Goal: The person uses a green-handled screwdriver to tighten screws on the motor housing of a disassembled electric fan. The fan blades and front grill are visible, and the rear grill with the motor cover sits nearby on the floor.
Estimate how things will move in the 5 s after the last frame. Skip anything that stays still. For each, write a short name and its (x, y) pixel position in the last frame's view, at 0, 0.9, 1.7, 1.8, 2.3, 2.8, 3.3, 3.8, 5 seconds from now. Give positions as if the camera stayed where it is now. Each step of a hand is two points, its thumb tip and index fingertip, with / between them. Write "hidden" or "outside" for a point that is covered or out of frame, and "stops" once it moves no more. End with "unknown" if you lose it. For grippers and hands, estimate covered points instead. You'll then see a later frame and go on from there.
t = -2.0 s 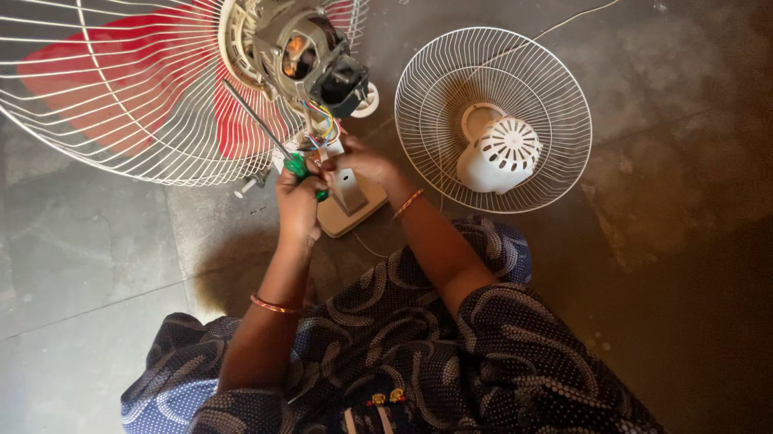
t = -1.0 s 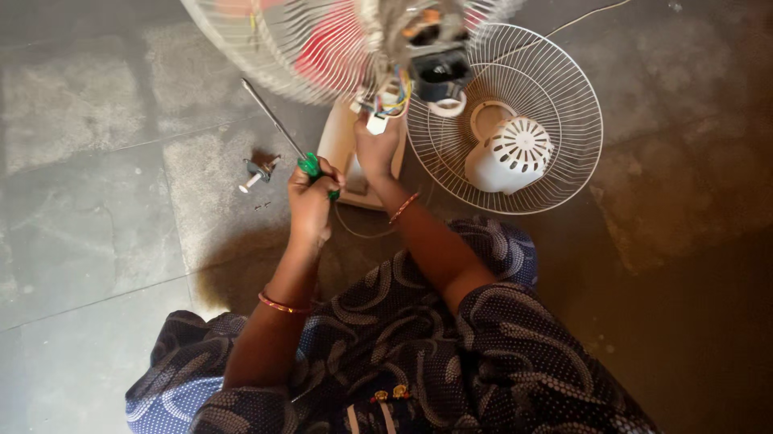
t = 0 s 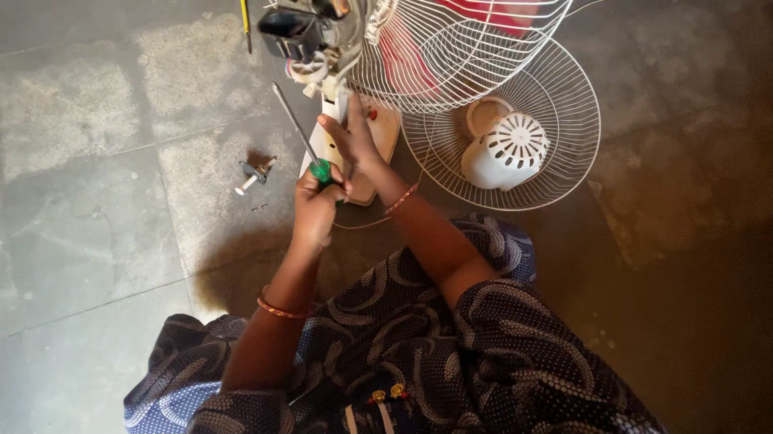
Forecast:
green-handled screwdriver: (318, 165) (721, 371) outside outside outside outside outside outside outside
table fan with red blades and exposed motor: (332, 27) (438, 49) stops
left hand: (342, 191)/(339, 177) (720, 400)/(730, 375) outside outside outside outside outside outside outside
right hand: (321, 117)/(335, 94) (687, 315)/(675, 296) outside outside outside outside outside outside outside

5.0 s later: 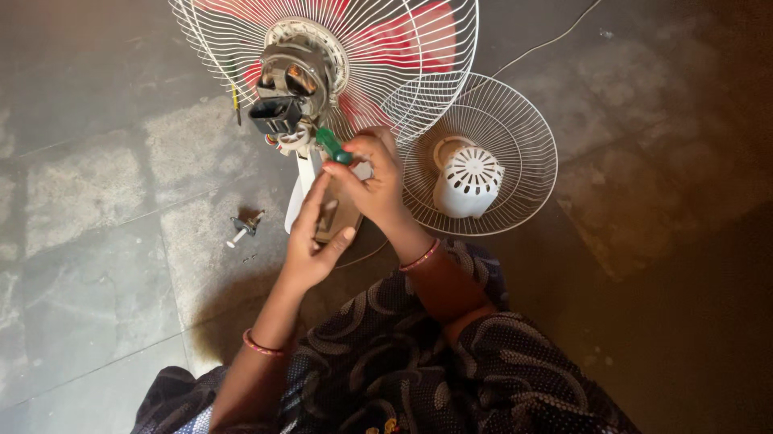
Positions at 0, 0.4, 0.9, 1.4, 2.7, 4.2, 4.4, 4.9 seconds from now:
green-handled screwdriver: (322, 135) (282, 165) (256, 181) (247, 183) (214, 239) (225, 240) stops
left hand: (352, 231)/(324, 176) (319, 268)/(288, 206) (317, 290)/(280, 228) (309, 290)/(266, 228) (274, 328)/(205, 282) (287, 330)/(219, 275) (284, 331)/(220, 276) (278, 329)/(213, 278)
right hand: (328, 163)/(345, 144) (300, 196)/(289, 177) (284, 211)/(263, 198) (276, 215)/(255, 199) (234, 286)/(217, 263) (254, 284)/(222, 270) (249, 281)/(240, 257) (253, 281)/(226, 264)

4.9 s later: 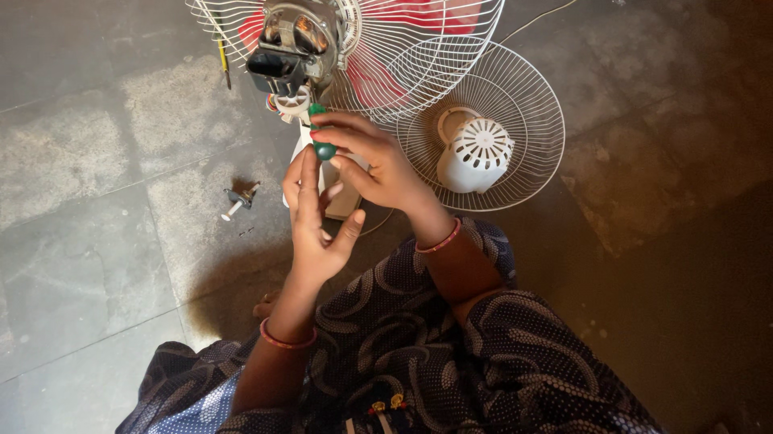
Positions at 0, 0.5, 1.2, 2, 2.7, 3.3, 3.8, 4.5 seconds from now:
left hand: (363, 208)/(306, 149) (359, 212)/(309, 156) (367, 216)/(323, 154) (374, 215)/(320, 151) (371, 211)/(316, 151) (369, 211)/(312, 151) (368, 212)/(310, 151) (373, 218)/(324, 153)

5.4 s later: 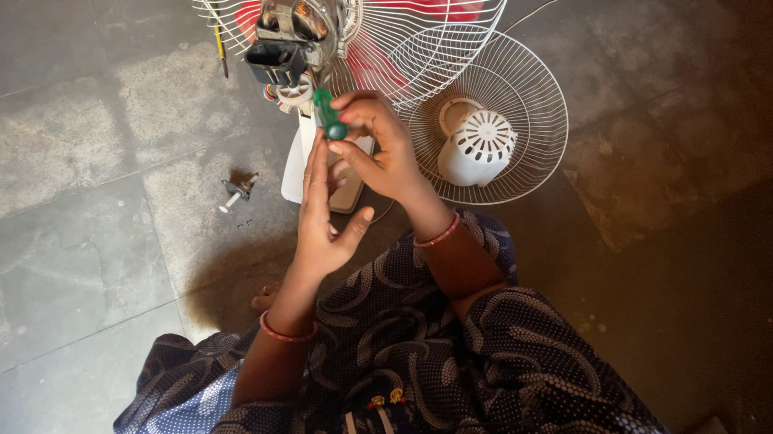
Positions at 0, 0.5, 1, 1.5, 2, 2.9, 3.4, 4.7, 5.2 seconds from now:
right hand: (335, 141)/(341, 115) (337, 141)/(324, 117) (335, 139)/(324, 115) (333, 146)/(323, 122) (335, 144)/(324, 121) (335, 153)/(327, 120) (333, 150)/(336, 119) (334, 146)/(319, 118) (325, 154)/(332, 122)

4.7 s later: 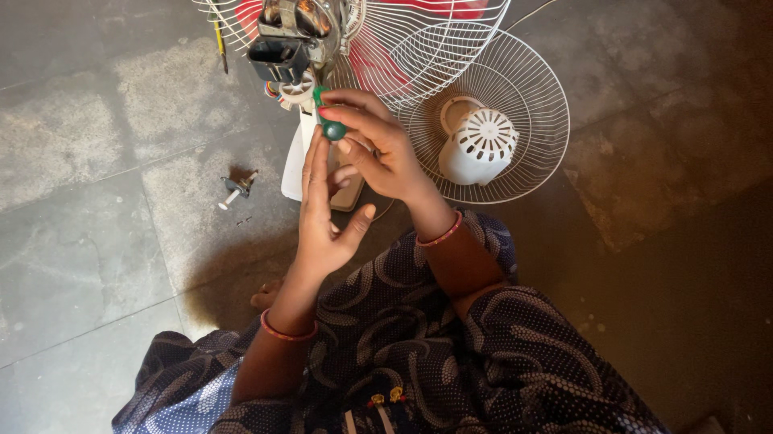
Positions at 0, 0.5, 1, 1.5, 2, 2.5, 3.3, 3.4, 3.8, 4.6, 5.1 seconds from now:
right hand: (341, 142)/(326, 113) (332, 151)/(339, 118) (337, 145)/(327, 118) (334, 145)/(326, 119) (333, 146)/(343, 112) (336, 144)/(328, 110) (336, 147)/(342, 123) (336, 146)/(340, 122) (332, 150)/(339, 125) (333, 154)/(337, 123) (333, 153)/(321, 123)

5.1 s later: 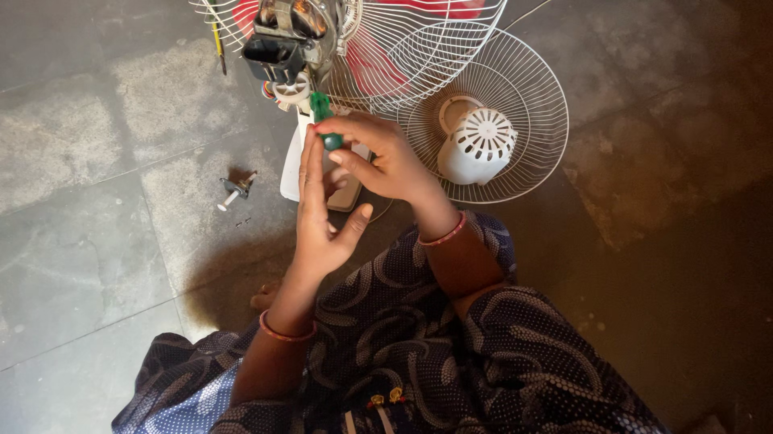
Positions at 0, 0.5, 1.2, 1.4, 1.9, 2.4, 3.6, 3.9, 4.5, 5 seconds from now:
green-handled screwdriver: (319, 101) (323, 101) (329, 83) (329, 75) (324, 110) (370, 139) (356, 217) (364, 213) (361, 208) (349, 190)
left hand: (368, 203)/(313, 137) (372, 204)/(316, 138) (402, 209)/(372, 145) (382, 201)/(362, 143) (332, 112)/(351, 114) (331, 183)/(337, 169) (373, 256)/(363, 222) (379, 257)/(368, 222) (375, 257)/(366, 219) (361, 241)/(365, 216)
right hand: (332, 155)/(320, 125) (333, 153)/(327, 123) (355, 120)/(351, 91) (353, 105)/(355, 75) (355, 156)/(355, 125) (406, 163)/(422, 154) (379, 257)/(368, 231) (387, 267)/(377, 231) (381, 257)/(374, 220) (368, 257)/(376, 228)

